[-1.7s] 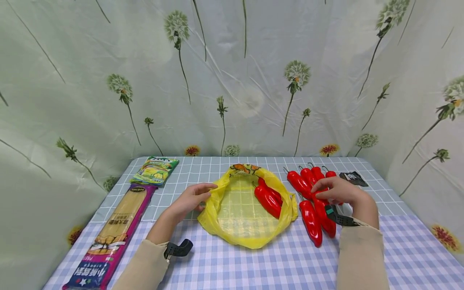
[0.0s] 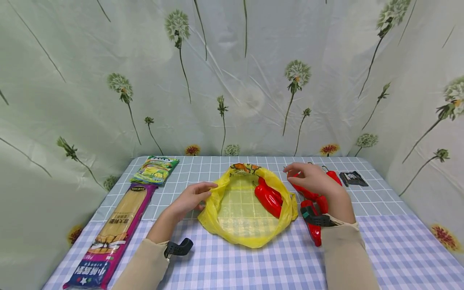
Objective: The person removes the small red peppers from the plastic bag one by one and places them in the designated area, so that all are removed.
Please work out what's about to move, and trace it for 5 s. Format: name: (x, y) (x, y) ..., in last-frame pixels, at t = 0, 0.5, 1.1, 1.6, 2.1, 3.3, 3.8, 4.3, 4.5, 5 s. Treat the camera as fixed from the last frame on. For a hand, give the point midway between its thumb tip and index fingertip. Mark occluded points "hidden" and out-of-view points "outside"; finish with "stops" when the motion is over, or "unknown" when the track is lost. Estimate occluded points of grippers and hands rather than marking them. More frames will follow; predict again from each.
red pepper: (268, 201) (268, 201) (268, 202) (266, 203) (265, 205) (291, 180) (321, 185) (333, 190) (336, 193) (340, 201)
right hand: (284, 179) (267, 180) (256, 190) (253, 196) (251, 202) (282, 170) (308, 175) (321, 179) (324, 181) (326, 190)

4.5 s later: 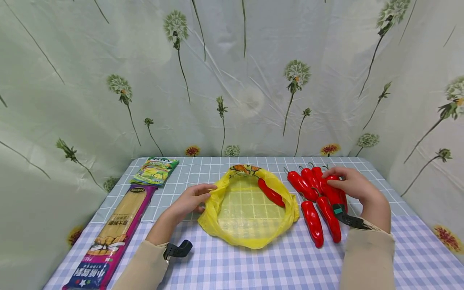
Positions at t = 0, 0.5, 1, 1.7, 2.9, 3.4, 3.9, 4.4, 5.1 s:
red pepper: (336, 194) (340, 203) (337, 207) (338, 212) stops
red pepper: (271, 193) (271, 193) (271, 193) (271, 193) (269, 189) (266, 202) (261, 206) (261, 206) (259, 202)
right hand: (324, 181) (327, 190) (327, 191) (293, 177) (258, 191) (256, 196) (250, 202) (250, 202) (250, 195)

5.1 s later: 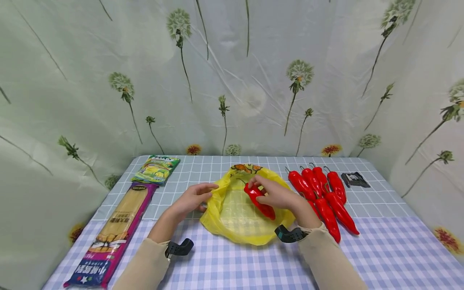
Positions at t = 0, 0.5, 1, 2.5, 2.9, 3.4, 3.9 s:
red pepper: (260, 201) (266, 197) (286, 191) (339, 188) (346, 191) (355, 199) (355, 205)
right hand: (251, 195) (256, 187) (276, 181) (326, 177) (335, 180) (342, 187) (342, 194)

